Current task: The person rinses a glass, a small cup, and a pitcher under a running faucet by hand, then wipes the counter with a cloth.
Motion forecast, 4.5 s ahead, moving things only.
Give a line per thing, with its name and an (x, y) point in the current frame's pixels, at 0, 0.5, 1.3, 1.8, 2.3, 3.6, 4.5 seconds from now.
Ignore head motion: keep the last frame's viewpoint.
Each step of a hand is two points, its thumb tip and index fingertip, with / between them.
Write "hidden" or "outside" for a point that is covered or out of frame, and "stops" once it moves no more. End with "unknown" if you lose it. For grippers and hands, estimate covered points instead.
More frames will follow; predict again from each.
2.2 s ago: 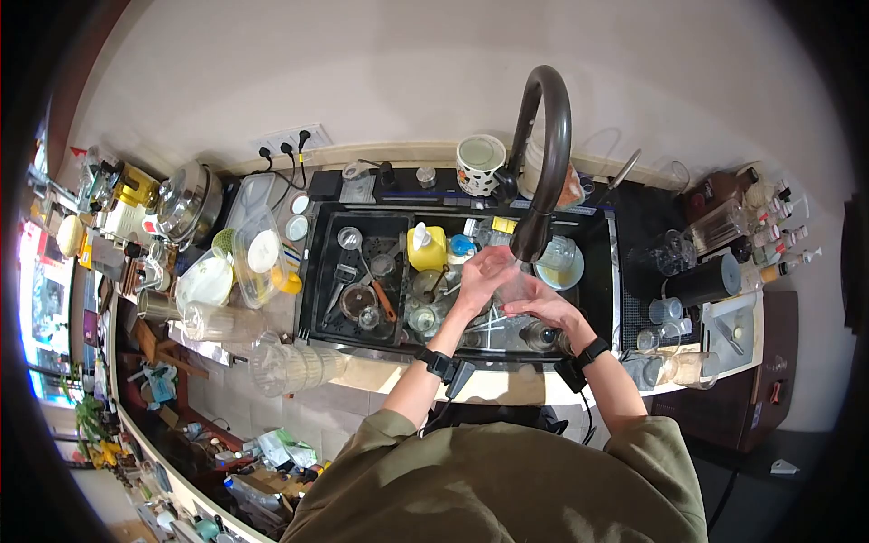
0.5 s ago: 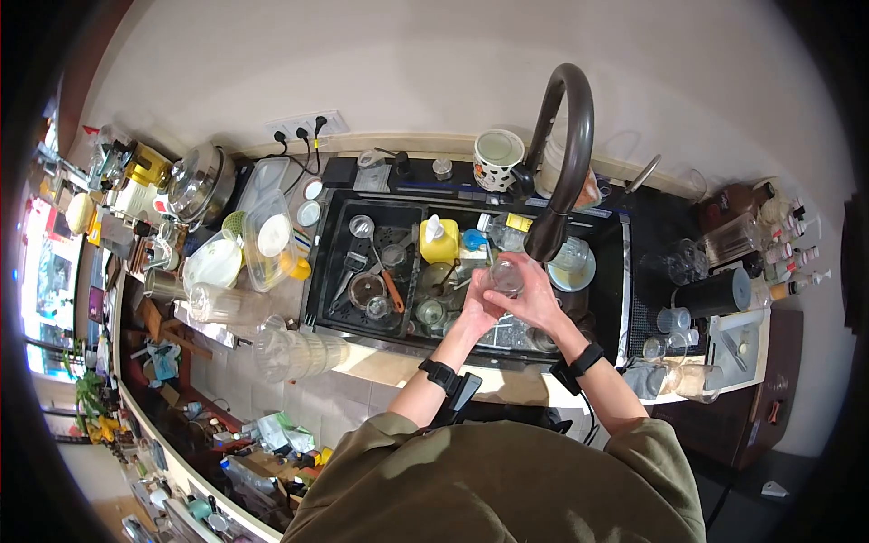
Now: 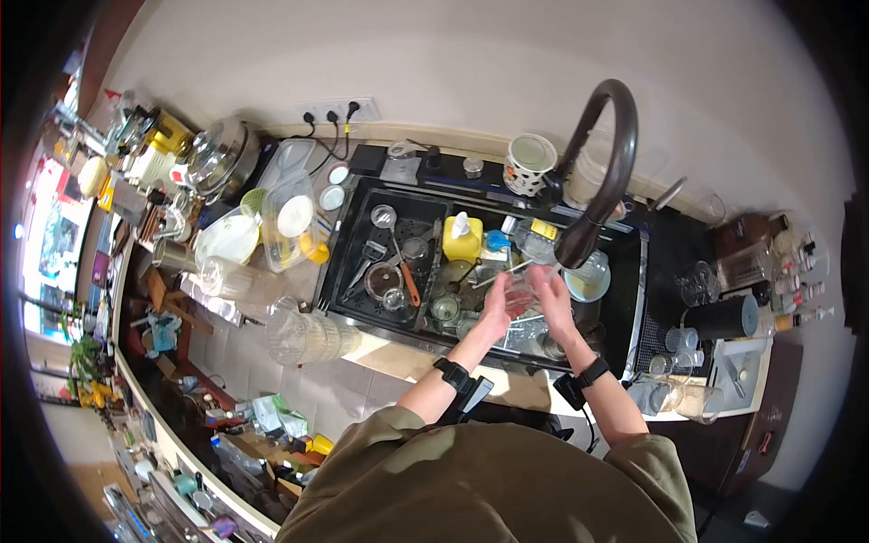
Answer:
clear drinking glass: (520, 293) (506, 295) (362, 288) (357, 297) (358, 303) (368, 303) (368, 303)
clear glass cup: (466, 329) (466, 329) (466, 329) (466, 329) (466, 329) (482, 333) (562, 297)
left hand: (507, 274)/(521, 280) (510, 276)/(508, 284) (371, 282)/(353, 274) (368, 287)/(357, 284) (383, 295)/(361, 288) (478, 345)/(473, 325) (575, 293)/(567, 267)
right hand: (538, 272)/(531, 272) (513, 295)/(526, 296) (529, 339)/(528, 322) (530, 326)/(530, 312) (534, 327)/(535, 315) (573, 368)/(576, 358) (577, 289)/(560, 290)

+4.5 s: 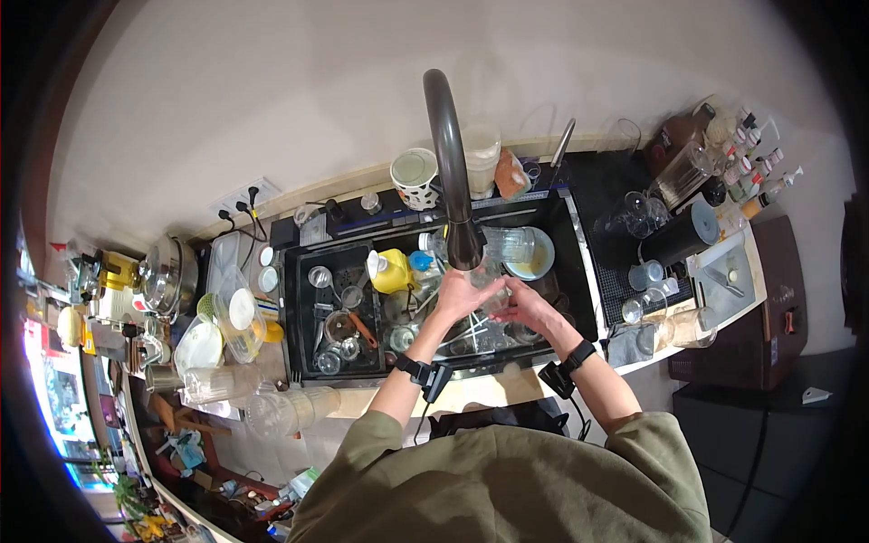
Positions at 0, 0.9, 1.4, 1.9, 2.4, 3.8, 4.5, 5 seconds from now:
clear glass cup: (489, 292) (489, 293) (470, 309) (472, 299) (457, 308) (463, 282) (471, 282) (486, 304)
left hand: (500, 283)/(485, 262) (487, 264)/(465, 266) (480, 270)/(473, 272) (452, 273)/(462, 268) (456, 288)/(473, 285) (479, 290)/(463, 263) (493, 284)/(478, 271) (474, 266)/(486, 270)
right hand: (507, 276)/(494, 283) (478, 310)/(500, 276) (471, 306)/(474, 271) (456, 266)/(474, 270) (455, 268)/(457, 280) (443, 286)/(465, 286) (496, 280)/(489, 277) (489, 302)/(484, 320)

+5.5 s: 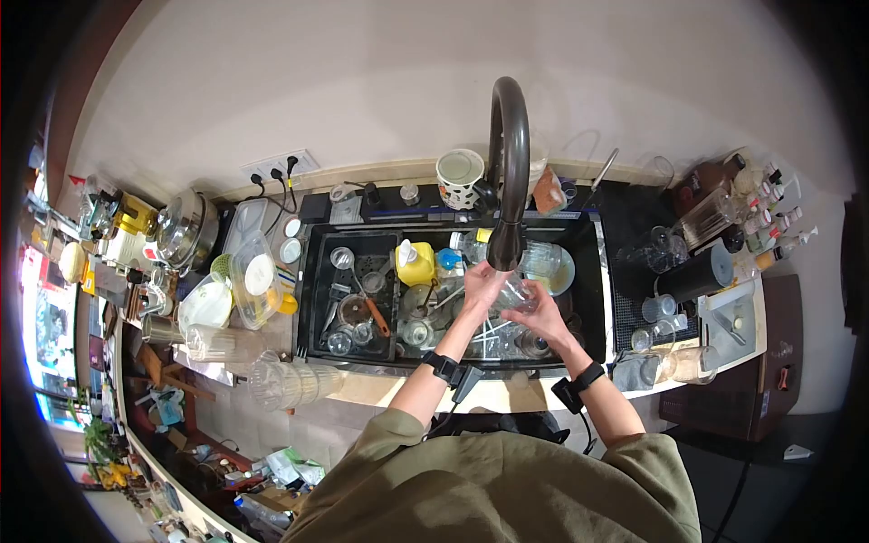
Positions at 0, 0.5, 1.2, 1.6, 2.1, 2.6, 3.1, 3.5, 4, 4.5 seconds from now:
clear glass cup: (511, 292) (488, 297) (473, 300) (507, 298) (502, 296) (485, 305) (485, 302) (488, 316) (379, 296) (318, 298)
left hand: (507, 268)/(506, 270) (464, 284)/(487, 287) (451, 284)/(464, 290) (506, 279)/(497, 271) (485, 280)/(506, 284) (467, 284)/(490, 289) (464, 283)/(477, 291) (476, 301)/(484, 305) (404, 291)/(378, 291) (326, 300)/(310, 297)
right hand: (505, 313)/(519, 286) (485, 305)/(504, 274) (479, 280)/(483, 286) (520, 282)/(506, 300) (492, 309)/(506, 276) (472, 329)/(476, 290) (474, 325)/(480, 287) (483, 332)/(494, 299) (479, 336)/(478, 308) (508, 345)/(510, 328)

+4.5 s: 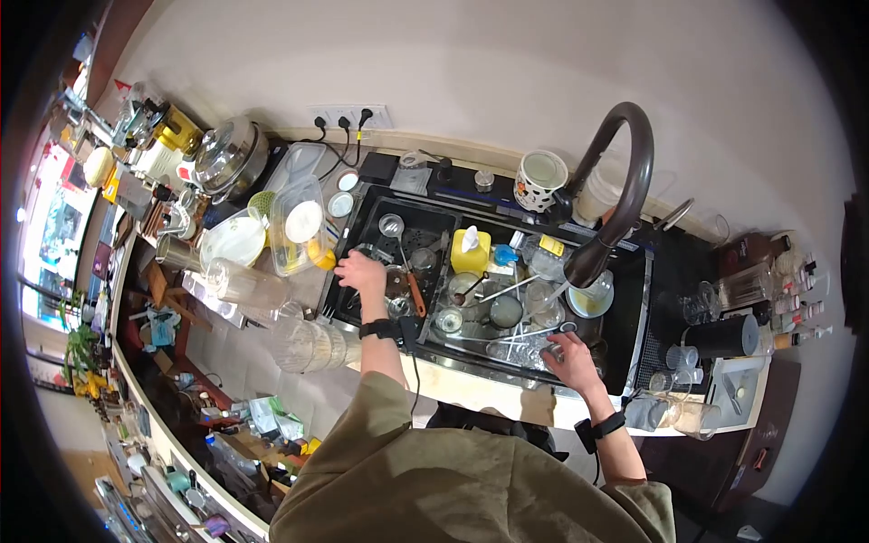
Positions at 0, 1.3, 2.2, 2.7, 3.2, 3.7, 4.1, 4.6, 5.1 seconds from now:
clear glass cup: (361, 261) (362, 273) (364, 280) stops
gray cloth: (646, 413) (646, 413) (643, 410) (633, 413) (536, 385) (562, 372) (597, 412) (565, 410) (565, 410)
left hand: (369, 265)/(352, 258) (365, 278)/(348, 270) (448, 283)/(436, 273) (452, 295)/(440, 283) (454, 305)/(443, 292) (465, 314)/(456, 300) (514, 334)/(509, 320) (536, 358)/(535, 339) (529, 350)/(527, 330)
right hand: (546, 357)/(551, 341) (595, 377)/(599, 370) (634, 413)/(650, 411) (622, 432)/(635, 426) (533, 400)/(545, 394) (560, 389)/(574, 381) (590, 430)/(605, 424) (634, 421)/(647, 415) (659, 410)/(661, 410)

